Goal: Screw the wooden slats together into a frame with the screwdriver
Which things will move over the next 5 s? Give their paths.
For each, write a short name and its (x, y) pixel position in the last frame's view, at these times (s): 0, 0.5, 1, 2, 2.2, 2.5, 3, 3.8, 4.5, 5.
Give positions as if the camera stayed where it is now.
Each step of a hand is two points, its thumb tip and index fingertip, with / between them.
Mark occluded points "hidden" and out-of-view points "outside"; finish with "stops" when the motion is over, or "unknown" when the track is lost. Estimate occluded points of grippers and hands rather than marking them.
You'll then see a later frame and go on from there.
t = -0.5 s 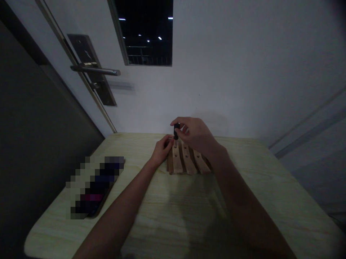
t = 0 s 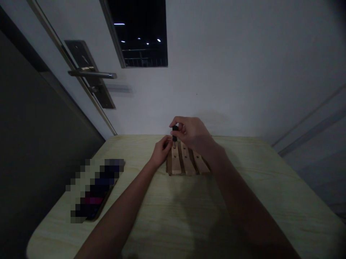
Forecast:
right hand: (173, 133)/(171, 129) (173, 132)/(167, 125) (174, 131)/(169, 127) (176, 128)/(172, 124) (175, 128)/(173, 125) (175, 128)/(170, 125) (176, 128)/(173, 125) (171, 131)/(175, 127) (179, 132)/(167, 123) (173, 131)/(170, 126)

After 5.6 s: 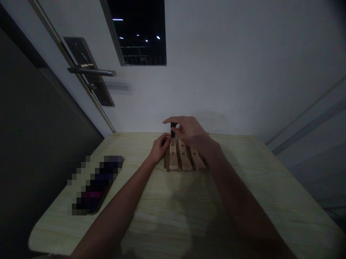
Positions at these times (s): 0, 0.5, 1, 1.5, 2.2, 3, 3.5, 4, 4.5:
right hand: (173, 130)/(164, 123) (173, 128)/(169, 120) (173, 129)/(168, 124) (171, 127)/(168, 126) (172, 129)/(170, 126) (176, 127)/(169, 122) (171, 129)/(172, 128) (168, 129)/(175, 129) (172, 123)/(174, 127)

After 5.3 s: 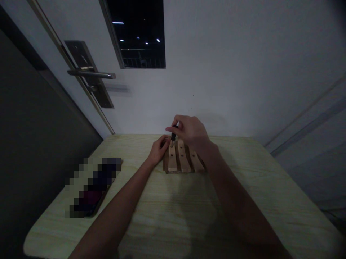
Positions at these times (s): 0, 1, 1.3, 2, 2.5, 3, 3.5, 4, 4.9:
right hand: (166, 128)/(173, 129) (172, 129)/(167, 124) (169, 129)/(170, 125) (169, 129)/(166, 126) (173, 128)/(167, 123) (170, 129)/(167, 126) (173, 127)/(167, 124) (172, 128)/(168, 125) (167, 130)/(170, 127)

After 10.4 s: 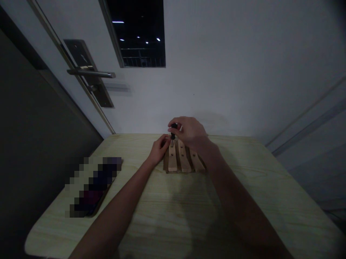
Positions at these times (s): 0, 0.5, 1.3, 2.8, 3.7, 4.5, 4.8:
right hand: (170, 129)/(169, 128) (173, 129)/(171, 127) (169, 130)/(177, 131) (179, 131)/(173, 128) (174, 132)/(170, 128) (182, 129)/(172, 124) (175, 131)/(171, 126)

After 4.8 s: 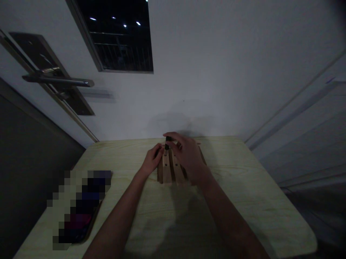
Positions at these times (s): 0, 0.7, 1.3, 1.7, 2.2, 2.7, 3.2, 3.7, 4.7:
right hand: (168, 142)/(163, 136) (167, 140)/(159, 132) (165, 140)/(163, 134) (171, 137)/(163, 132) (164, 137)/(162, 135) (165, 135)/(159, 133) (162, 137)/(157, 136) stops

